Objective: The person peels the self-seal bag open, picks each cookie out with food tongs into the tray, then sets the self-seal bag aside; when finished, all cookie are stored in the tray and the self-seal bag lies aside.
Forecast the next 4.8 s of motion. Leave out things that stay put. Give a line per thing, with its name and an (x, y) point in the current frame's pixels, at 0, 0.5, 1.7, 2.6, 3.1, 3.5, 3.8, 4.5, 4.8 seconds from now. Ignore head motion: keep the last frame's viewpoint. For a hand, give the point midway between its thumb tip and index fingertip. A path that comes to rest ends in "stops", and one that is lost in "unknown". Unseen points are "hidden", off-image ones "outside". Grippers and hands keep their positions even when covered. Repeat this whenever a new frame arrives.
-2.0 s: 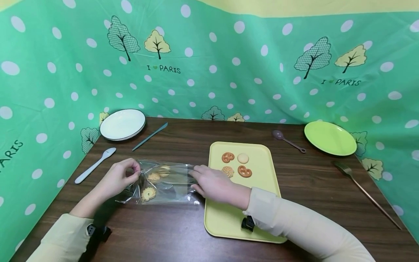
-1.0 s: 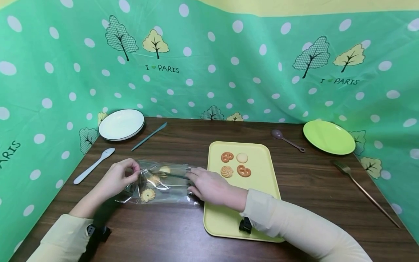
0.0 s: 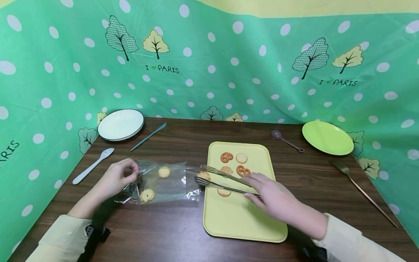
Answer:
metal food tongs: (229, 183) (266, 192) (224, 185) (189, 177) (189, 173) (188, 175) (193, 176) (236, 189) (249, 205)
golden swirl cookie: (204, 177) (240, 183) hidden hidden (245, 188) stops
plain round cookie: (164, 172) (164, 172) (164, 172) (164, 172) (165, 168) (165, 170) (167, 172) (203, 183) (216, 202)
right hand: (249, 188) (289, 203) (244, 191) (206, 177) (202, 175) (204, 176) (208, 178) (255, 194) (270, 210)

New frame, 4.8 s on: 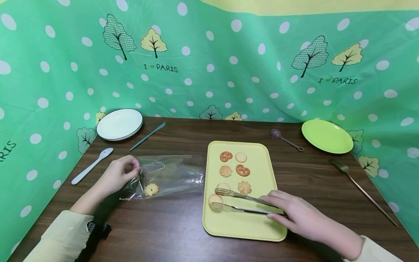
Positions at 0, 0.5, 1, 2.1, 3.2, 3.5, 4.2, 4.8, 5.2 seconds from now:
metal food tongs: (248, 205) (255, 210) (232, 182) (177, 188) (183, 182) (183, 182) (185, 187) (187, 182) (188, 180)
plain round cookie: (215, 202) (222, 210) stops
speckled flower-shaped cookie: (151, 189) (151, 189) (151, 189) (147, 194) (156, 184) (156, 183) (154, 196) (162, 180) (162, 180)
right hand: (270, 209) (275, 214) (251, 188) (193, 185) (198, 182) (199, 182) (202, 185) (203, 181) (204, 181)

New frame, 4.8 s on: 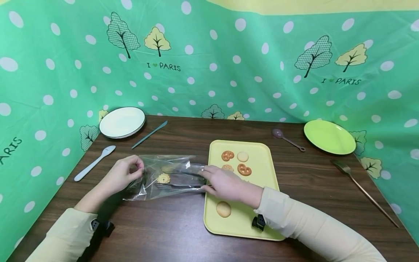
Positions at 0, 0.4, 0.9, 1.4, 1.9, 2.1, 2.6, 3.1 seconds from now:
metal food tongs: (189, 180) (190, 179) (199, 176) (246, 187) (280, 211) (280, 212) (307, 173) (310, 176)
speckled flower-shaped cookie: (164, 178) (164, 178) (173, 175) (216, 181) (249, 204) stops
right hand: (205, 180) (206, 180) (217, 180) (268, 193) (306, 220) (306, 221) (325, 186) (330, 189)

